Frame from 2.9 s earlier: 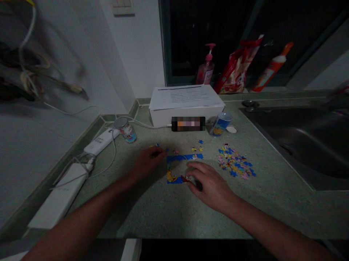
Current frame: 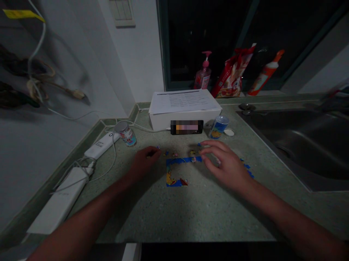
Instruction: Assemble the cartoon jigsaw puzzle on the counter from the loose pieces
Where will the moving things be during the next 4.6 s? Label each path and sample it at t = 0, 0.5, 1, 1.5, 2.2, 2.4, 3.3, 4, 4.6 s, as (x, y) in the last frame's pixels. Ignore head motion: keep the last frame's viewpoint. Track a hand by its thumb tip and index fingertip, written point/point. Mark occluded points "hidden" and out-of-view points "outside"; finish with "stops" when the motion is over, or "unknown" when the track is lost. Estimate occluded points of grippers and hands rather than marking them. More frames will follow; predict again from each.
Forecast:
pink and white puzzle piece: (175, 155) (175, 155) (175, 155) (174, 155) (175, 153) (176, 152) (176, 151) (177, 148) (171, 159)
left hand: (160, 152)/(160, 155) (156, 148)/(156, 151) (158, 151)/(159, 153) (158, 151)/(158, 153) (158, 152)/(158, 153) (157, 151)/(157, 153) (157, 150)/(157, 152) (157, 151)/(158, 152) (169, 159)/(169, 161)
right hand: (203, 155)/(200, 155) (205, 149)/(201, 145) (187, 153)/(184, 152) (174, 155)/(173, 156) (177, 152)/(174, 155) (178, 150)/(176, 151) (177, 152)/(175, 150) (177, 147)/(176, 147) (171, 160)/(170, 158)

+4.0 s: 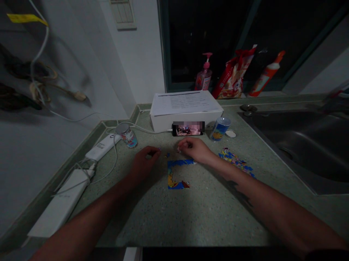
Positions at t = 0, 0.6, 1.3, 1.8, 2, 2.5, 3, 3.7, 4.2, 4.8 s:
pink and white puzzle piece: (179, 149) (172, 161) (174, 163) (195, 160) (195, 160) (192, 166) (192, 168) (192, 183) stops
left hand: (159, 152)/(160, 154) (170, 161)/(171, 163) (171, 161)/(171, 164) (167, 159)/(167, 161) (166, 158)/(166, 160) (167, 160)/(166, 161) (166, 159)/(167, 160) (167, 160)/(168, 161) (170, 165)/(171, 166) (170, 165)/(171, 166)
right hand: (179, 149)/(177, 148) (173, 162)/(171, 160) (176, 164)/(174, 159) (197, 162)/(195, 157) (195, 163)/(194, 159) (194, 167)/(192, 163) (194, 170)/(191, 166) (195, 187)/(192, 184) stops

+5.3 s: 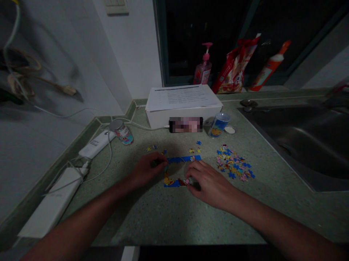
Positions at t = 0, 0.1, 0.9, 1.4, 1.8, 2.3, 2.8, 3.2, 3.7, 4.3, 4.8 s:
left hand: (166, 163)/(167, 165) (166, 163)/(168, 165) (164, 161)/(166, 162) (154, 149)/(155, 151) (147, 144)/(148, 146) (147, 144)/(148, 145) (150, 149)/(152, 145) (153, 153)/(156, 144) (153, 153)/(157, 146) (152, 153)/(155, 145) (149, 151)/(154, 144)
right hand: (190, 183)/(187, 182) (189, 183)/(187, 182) (191, 179)/(188, 182) (213, 156)/(210, 156) (228, 153)/(222, 147) (224, 154)/(219, 148) stops

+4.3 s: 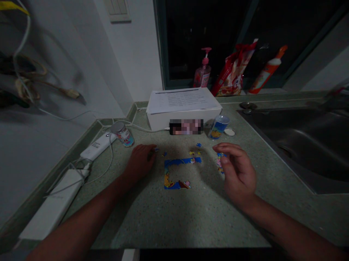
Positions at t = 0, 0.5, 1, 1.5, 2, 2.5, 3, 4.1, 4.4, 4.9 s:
blue and white puzzle piece: (156, 149) (155, 149) (156, 148) (156, 148) (156, 149) (173, 168) (177, 176) (189, 165) (191, 168) (189, 182)
left hand: (152, 155)/(156, 147) (150, 153)/(154, 146) (154, 153)/(157, 146) (154, 152)/(158, 144) (153, 152)/(159, 146) (171, 170)/(174, 157) (176, 176)/(178, 162) (164, 162)/(167, 157) stops

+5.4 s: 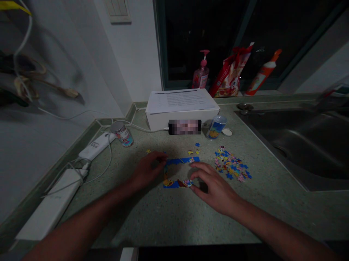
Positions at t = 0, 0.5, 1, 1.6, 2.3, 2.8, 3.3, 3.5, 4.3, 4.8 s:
left hand: (165, 162)/(167, 159) (165, 162)/(167, 160) (165, 162)/(167, 159) (165, 162)/(167, 159) (165, 162)/(167, 159) (155, 151)/(156, 150) (151, 149)/(152, 149) stops
right hand: (194, 184)/(191, 181) (195, 185)/(192, 182) (196, 185)/(192, 182) (196, 185)/(192, 182) (196, 181)/(193, 179) (230, 153)/(228, 145) (209, 150)/(204, 144) (208, 150)/(203, 144) (208, 151)/(202, 147) (204, 154)/(198, 153)

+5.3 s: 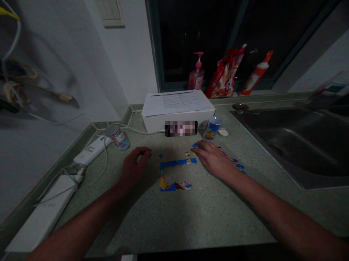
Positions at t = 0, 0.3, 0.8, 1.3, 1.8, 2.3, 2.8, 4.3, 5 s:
yellow patterned puzzle piece: (194, 152) (193, 153) (194, 153) (196, 152) (197, 153) (197, 153) (197, 154) (195, 184) (192, 185)
right hand: (199, 153)/(191, 150) (198, 153)/(192, 152) (198, 154)/(195, 154) (200, 153)/(198, 153) (198, 155)/(195, 151) (198, 154)/(196, 151) (201, 154)/(198, 155) (198, 181)/(196, 183) (194, 182)/(192, 184)

